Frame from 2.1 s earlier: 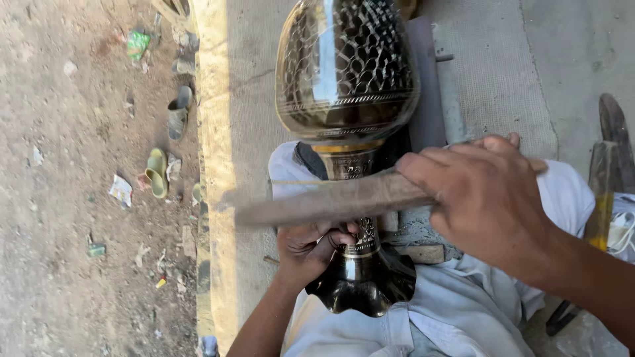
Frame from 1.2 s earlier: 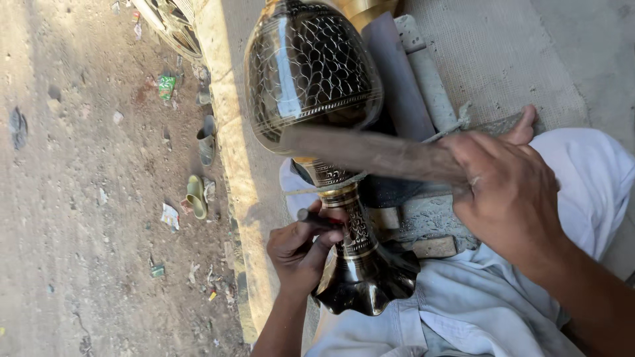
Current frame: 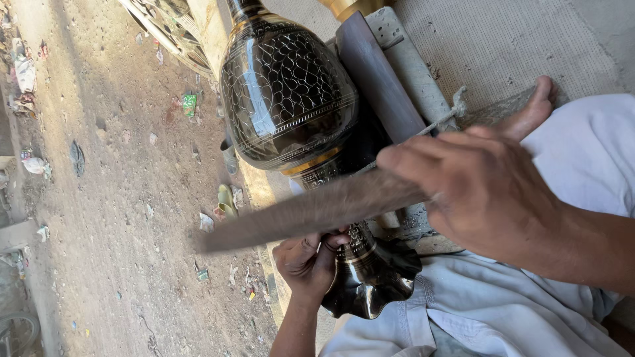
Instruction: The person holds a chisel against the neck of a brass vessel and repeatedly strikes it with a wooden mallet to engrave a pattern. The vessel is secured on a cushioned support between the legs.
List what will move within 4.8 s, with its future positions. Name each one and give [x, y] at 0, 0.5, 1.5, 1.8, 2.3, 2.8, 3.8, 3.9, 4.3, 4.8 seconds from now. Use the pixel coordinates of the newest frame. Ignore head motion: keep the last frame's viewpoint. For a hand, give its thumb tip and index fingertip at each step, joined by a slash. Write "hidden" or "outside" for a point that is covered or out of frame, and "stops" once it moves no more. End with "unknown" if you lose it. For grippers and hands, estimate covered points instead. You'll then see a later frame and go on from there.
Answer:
wooden mallet stick: [367, 192] [389, 194] [370, 195] [361, 184] [401, 191] [364, 179] [371, 189] [377, 191] [355, 183] [361, 185]
left hand: [346, 235]/[336, 221] [345, 237]/[329, 221] [346, 234]/[340, 224] [343, 231]/[331, 216] [348, 234]/[341, 221] [344, 229]/[329, 210] [345, 236]/[336, 222] [343, 235]/[337, 225] [342, 240]/[321, 224] [341, 238]/[326, 218]
right hand: [428, 184]/[392, 161] [433, 187]/[395, 163] [430, 192]/[401, 164] [435, 197]/[404, 166] [451, 186]/[422, 172] [440, 180]/[410, 156] [434, 184]/[395, 159] [429, 180]/[399, 163] [444, 198]/[400, 157] [443, 193]/[402, 165]

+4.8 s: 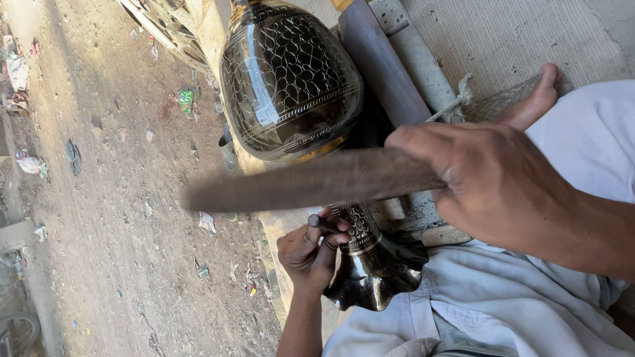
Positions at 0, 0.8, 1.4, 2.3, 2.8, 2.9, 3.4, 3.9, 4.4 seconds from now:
wooden mallet stick: [362, 176] [400, 185] [405, 141] [441, 176] [438, 196] [444, 203] [457, 210] [456, 220] [463, 210]
small metal chisel: [324, 225] [327, 228] [330, 219] [347, 229] [347, 230] hidden hidden hidden [349, 228]
left hand: [344, 230]/[328, 210] [343, 232]/[340, 224] [339, 225]/[327, 208] [355, 236]/[351, 220] [348, 228]/[346, 222] [351, 232]/[353, 223] [348, 229]/[348, 226] [333, 233]/[346, 231] [346, 231]/[351, 224]
right hand: [446, 181]/[404, 153] [453, 190]/[415, 157] [460, 155]/[436, 123] [487, 191]/[454, 151] [494, 206]/[464, 170] [487, 208]/[467, 169] [515, 214]/[487, 182] [504, 230]/[480, 186] [497, 219]/[490, 184]

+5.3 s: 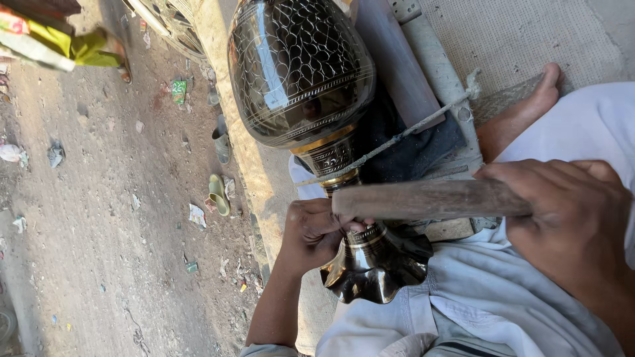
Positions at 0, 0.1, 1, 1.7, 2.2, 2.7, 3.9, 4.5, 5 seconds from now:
wooden mallet stick: [464, 198] [513, 170] [474, 174] [454, 207] [459, 213] [462, 210] [463, 183] [526, 113] [452, 189]
small metal chisel: [365, 214] [366, 214] [354, 212] hidden hidden hidden [366, 201] [361, 191] hidden
left hand: [348, 222]/[366, 209] [349, 225]/[365, 205] [343, 218]/[355, 204] [338, 224]/[351, 214] [337, 223]/[352, 223] [342, 224]/[350, 223] [358, 215]/[367, 190] [346, 209]/[360, 183] [345, 212]/[353, 194]
right hand: [515, 208]/[493, 179] [495, 205]/[497, 180] [483, 207]/[483, 168] [500, 220]/[480, 173] [517, 219]/[486, 185] [505, 223]/[484, 186] [506, 196]/[497, 168] [482, 176]/[489, 140] [504, 205]/[486, 161]

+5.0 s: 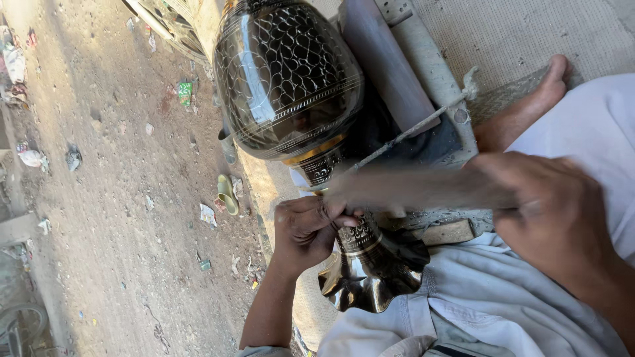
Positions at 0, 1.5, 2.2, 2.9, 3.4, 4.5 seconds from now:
wooden mallet stick: [451, 188] [466, 176] [470, 156] [480, 132] [470, 142] [463, 167]
small metal chisel: hidden [352, 205] [352, 192] [349, 191] stops
left hand: [344, 215]/[349, 199] [336, 217]/[348, 199] [338, 211]/[351, 186] [338, 209]/[347, 184] [338, 209]/[347, 188] [335, 209]/[345, 192]
right hand: [507, 204]/[485, 160] [483, 205]/[482, 168] [493, 183]/[499, 141] [480, 178]/[489, 142] [473, 188]/[480, 157] [469, 201]/[473, 169]

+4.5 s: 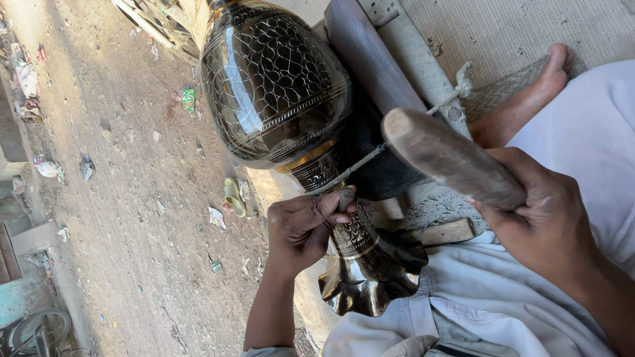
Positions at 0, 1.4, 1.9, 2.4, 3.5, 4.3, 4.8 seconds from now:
wooden mallet stick: [461, 164] [429, 247] [408, 267] [500, 139] [435, 75] [414, 134] [429, 95]
small metal chisel: [345, 198] [303, 209] [309, 210] [308, 182] [355, 180] [358, 175] [360, 171]
engraved dark brass vase: [301, 148] [311, 136] [309, 127] [293, 142] stops
left hand: [334, 213]/[341, 196] [316, 213]/[302, 193] [324, 221]/[309, 201] [329, 199]/[310, 171] [346, 203]/[340, 173] [356, 193]/[342, 168] [356, 195]/[344, 168]
right hand: [470, 198]/[472, 165] [451, 285]/[446, 248] [455, 276]/[423, 238] [492, 200]/[494, 176] [457, 134]/[460, 100] [481, 117]/[453, 103] [446, 131]/[443, 96]

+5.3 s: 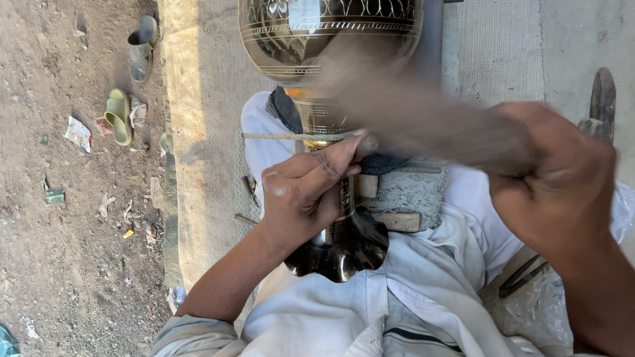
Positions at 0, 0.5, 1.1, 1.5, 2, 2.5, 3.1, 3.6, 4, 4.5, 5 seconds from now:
wooden mallet stick: [442, 124] [427, 141] [577, 105] [428, 129] [464, 104] [552, 70] [554, 51] [459, 145] [445, 134] [478, 106] [477, 154]
small metal chisel: [364, 148] [364, 151] [364, 154] [368, 153] [373, 151] [378, 148] [382, 144] [375, 152] [369, 159] [367, 165] [377, 165]
left hand: [339, 172]/[360, 136] [341, 176]/[359, 151] [352, 173]/[358, 143] [348, 173]/[358, 142] [349, 178]/[362, 141] [348, 177]/[366, 135] [355, 177]/[372, 134] [350, 178]/[370, 150] [336, 179]/[363, 143] [345, 185]/[361, 149] [334, 193]/[365, 158]
right hand: [496, 152]/[491, 118] [493, 136]/[468, 116] [465, 124]/[473, 99] [487, 137]/[478, 117] [472, 135]/[486, 109] [465, 105]/[472, 106] [470, 133]/[480, 112] [522, 167]/[517, 135] [507, 162]/[494, 128] [493, 154]/[511, 112] [503, 175]/[510, 141]

